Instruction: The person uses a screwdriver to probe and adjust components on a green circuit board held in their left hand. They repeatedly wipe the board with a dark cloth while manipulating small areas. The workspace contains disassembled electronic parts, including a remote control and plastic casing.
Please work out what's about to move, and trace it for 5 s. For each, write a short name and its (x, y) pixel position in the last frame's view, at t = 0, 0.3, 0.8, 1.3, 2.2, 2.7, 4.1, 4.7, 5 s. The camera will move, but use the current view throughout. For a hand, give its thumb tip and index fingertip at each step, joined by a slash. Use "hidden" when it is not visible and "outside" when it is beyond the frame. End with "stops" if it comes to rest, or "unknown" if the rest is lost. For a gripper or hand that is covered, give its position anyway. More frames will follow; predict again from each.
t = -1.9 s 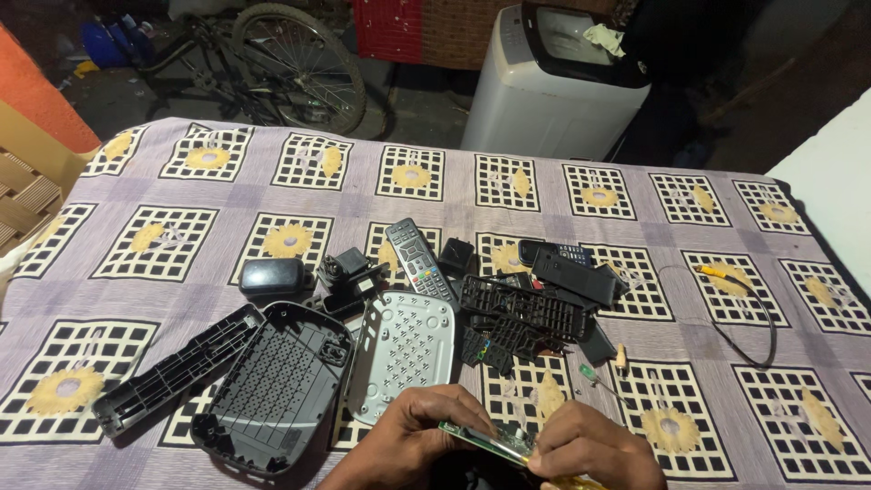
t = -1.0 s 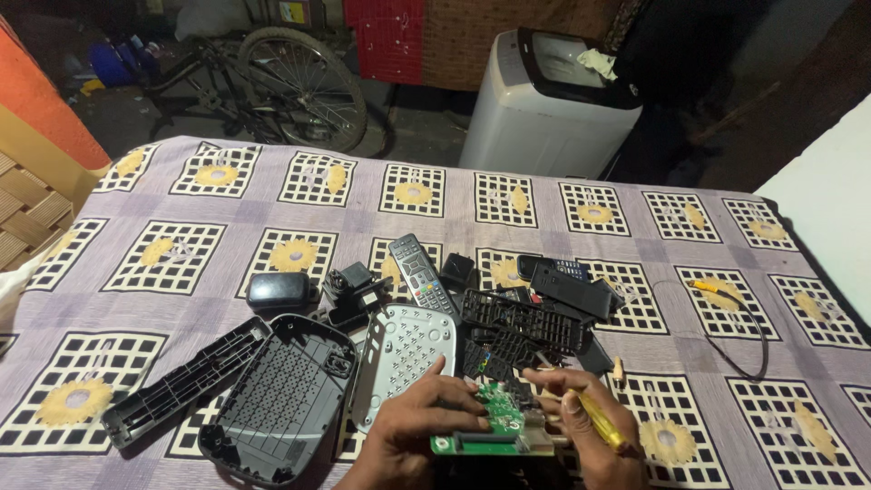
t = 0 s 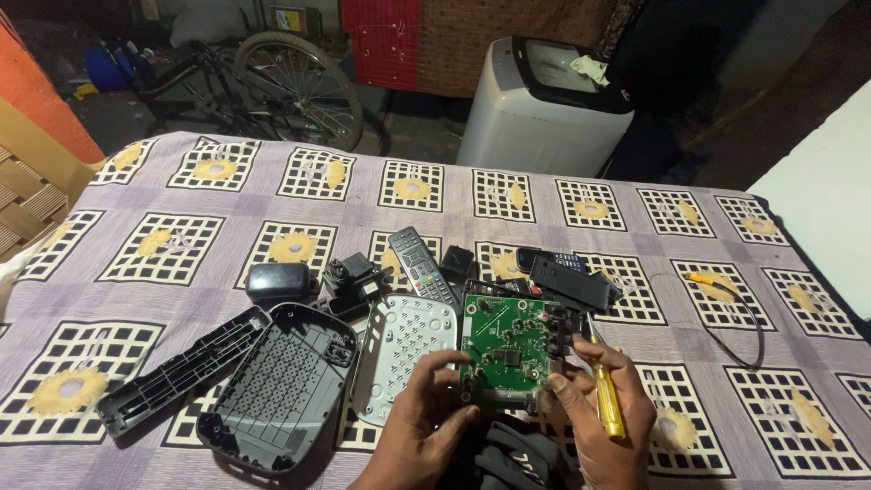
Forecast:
green circuit board: (509, 353) (507, 354) (507, 363) (509, 357) (447, 346) (440, 338) (449, 341) (457, 347) (452, 347)
yellow screwdriver: (606, 392) (607, 397) (606, 404) (608, 407) (581, 424) (506, 458) (532, 429) (545, 425) (540, 422)
left hand: (473, 414)/(469, 364) (480, 427)/(481, 402) (487, 433)/(489, 411) (481, 427)/(466, 388) (421, 366)/(436, 348) (418, 360)/(432, 350) (431, 372)/(444, 346) (452, 390)/(452, 346) (448, 387)/(456, 351)
right hand: (558, 379)/(579, 348) (557, 384)/(580, 353) (554, 391)/(575, 358) (557, 391)/(579, 360) (558, 413)/(521, 394) (483, 455)/(488, 441) (507, 410)/(519, 402) (517, 399)/(524, 396) (517, 395)/(519, 396)

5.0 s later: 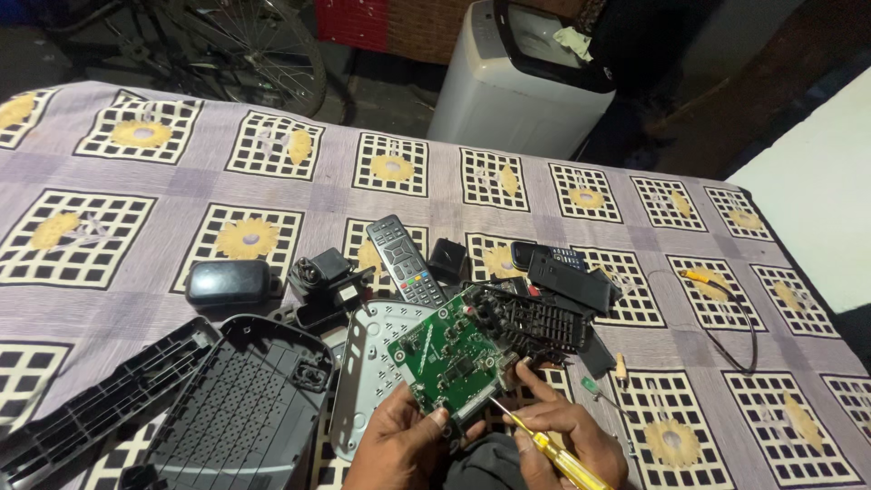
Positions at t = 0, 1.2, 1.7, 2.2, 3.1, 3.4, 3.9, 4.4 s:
green circuit board: (449, 361) (458, 363) (461, 359) stops
left hand: (445, 410)/(452, 364) (449, 411)/(457, 371) (449, 412)/(458, 374) (452, 412)/(462, 378) stops

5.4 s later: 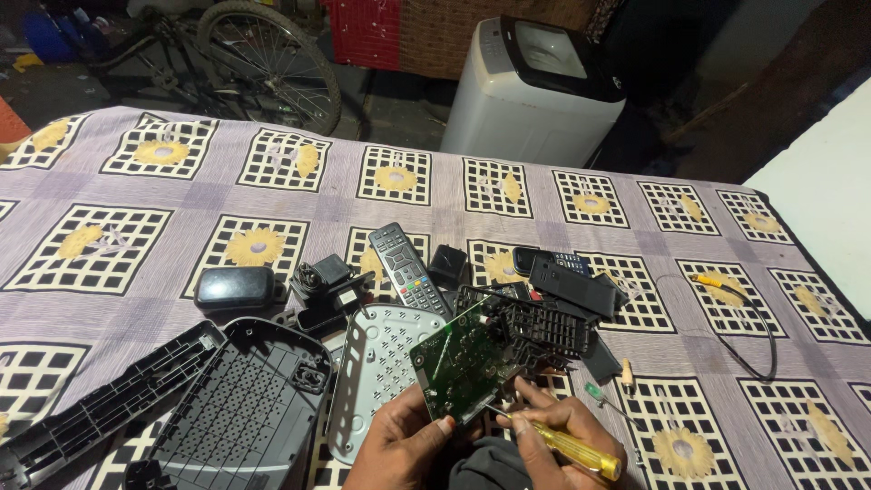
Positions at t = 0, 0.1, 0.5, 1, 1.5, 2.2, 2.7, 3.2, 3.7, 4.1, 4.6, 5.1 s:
green circuit board: (465, 367) (465, 366) (464, 365) (455, 366) (452, 365) (456, 365) (457, 367) (468, 369) (453, 365) (437, 352) (430, 351) (422, 387)
yellow screwdriver: (561, 444) (560, 441) (554, 441) (569, 448) (556, 459) (557, 459) (556, 456) (558, 449) (588, 451) (593, 415) (581, 425) (591, 453)
left hand: (452, 418)/(461, 381) (450, 420)/(461, 378) (449, 419)/(462, 383) (445, 414)/(455, 381) (445, 416)/(452, 377) (445, 420)/(453, 377) (446, 421)/(455, 380) (450, 422)/(465, 382) (443, 414)/(451, 372) (414, 404)/(425, 361) (384, 381)/(411, 372) (339, 367)/(364, 397)
right hand: (528, 417)/(530, 424) (528, 419)/(530, 426) (522, 420)/(522, 423) (535, 416)/(544, 426) (524, 433)/(532, 431) (520, 429)/(528, 428) (519, 429)/(522, 426) (526, 424)/(526, 418) (560, 430)/(563, 433) (569, 410)/(562, 401) (568, 424)/(555, 388) (564, 459)/(559, 422)

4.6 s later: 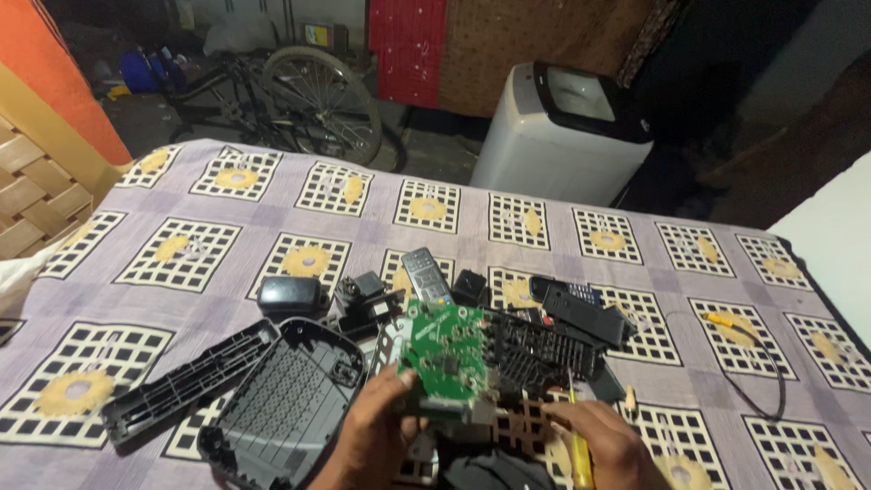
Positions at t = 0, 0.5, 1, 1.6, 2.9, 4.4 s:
green circuit board: (446, 359) (438, 388) outside outside outside outside
dark cloth: (493, 471) (493, 471) outside (439, 485) outside outside
left hand: (407, 380)/(430, 376) (372, 364)/(389, 392) (334, 482)/outside outside outside outside
right hand: (567, 441)/(557, 407) (555, 464)/(555, 433) outside outside outside outside/(620, 475)

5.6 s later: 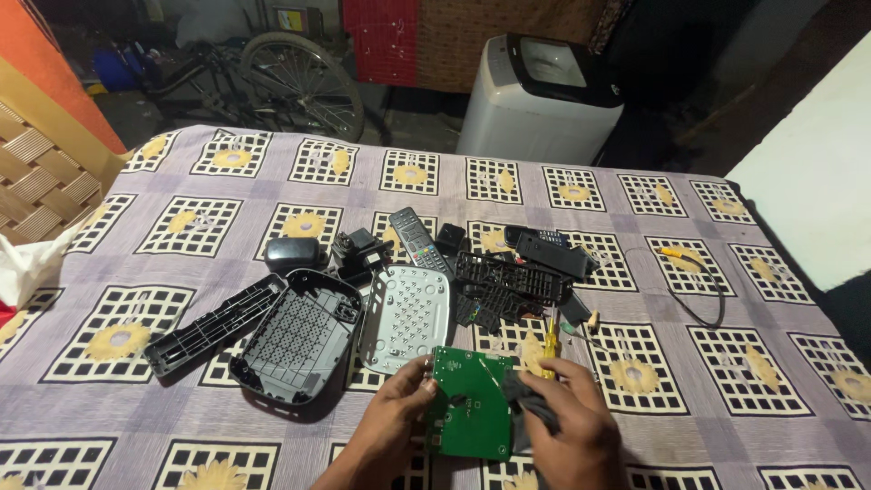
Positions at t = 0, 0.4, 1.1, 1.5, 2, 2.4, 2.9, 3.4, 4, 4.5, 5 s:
green circuit board: (472, 404) (460, 383) (460, 398) (452, 390) (461, 398) (463, 401) (464, 380) (454, 388) stops
dark cloth: (527, 406) (453, 431) (463, 470) (454, 390) (494, 382) (477, 456) (438, 427) (484, 475) (484, 475) hidden hidden
small black piece: (456, 400) hidden hidden hidden hidden hidden (561, 442) (562, 445) (562, 447) (544, 408) (512, 353)
left hand: (433, 383)/(445, 363) (423, 382)/(434, 359) (424, 381)/(435, 360) (422, 383)/(434, 358) (424, 386)/(429, 359) (426, 391)/(427, 361) (424, 389)/(430, 360) (415, 378)/(415, 354) (415, 377)/(413, 352) (418, 386)/(422, 360) (420, 382)/(424, 359)
right hand: (530, 405)/(529, 374) (460, 437)/(444, 404) (459, 477)/(446, 453) (449, 403)/(446, 366) (499, 383)/(486, 352) (471, 451)/(468, 424) (457, 432)/(440, 390) (541, 452)/(538, 425) (565, 452)/(570, 445) (548, 414)/(553, 405) (516, 368)/(515, 347)

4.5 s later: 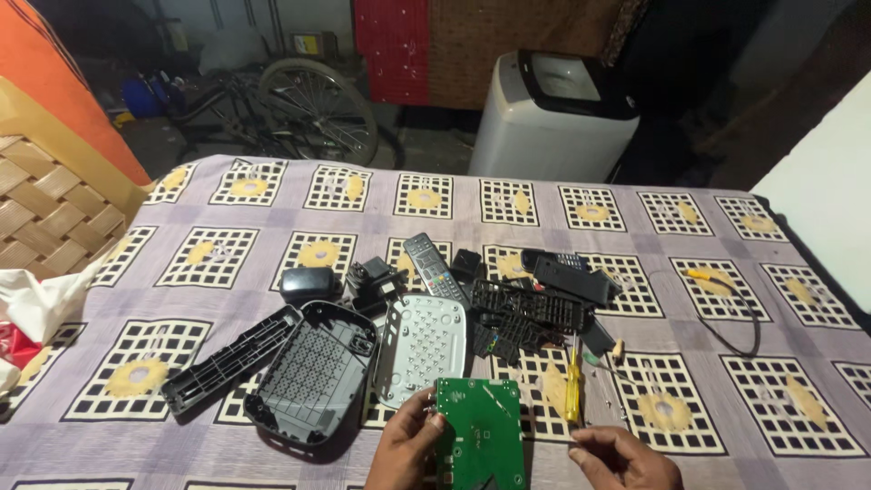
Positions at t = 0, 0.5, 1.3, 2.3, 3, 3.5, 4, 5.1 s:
green circuit board: (479, 433) (480, 425) (485, 408) (490, 414) (485, 396) (538, 374) stops
light grey perforated casing cover: (422, 350) (422, 350) (422, 350) (422, 350) (422, 350) (422, 350) (421, 337) (397, 404)
small black piece: (572, 441) (537, 385) (541, 353) (543, 355) (567, 336) (572, 332) (570, 337) (574, 347)
left hand: (439, 419)/(442, 390) (440, 415)/(444, 389) (448, 432)/(446, 387) (464, 434)/(447, 389) (452, 427)/(442, 388) (498, 393)/(484, 374) (444, 388)/(449, 371) (381, 451)/(380, 432)
right hand: (576, 447)/(581, 437) (541, 400)/(538, 377) (544, 366)/(540, 348) (555, 360)/(545, 354) (578, 344)/(570, 337) (584, 339)/(578, 330) (581, 340)/(575, 333) (581, 353)/(575, 344)

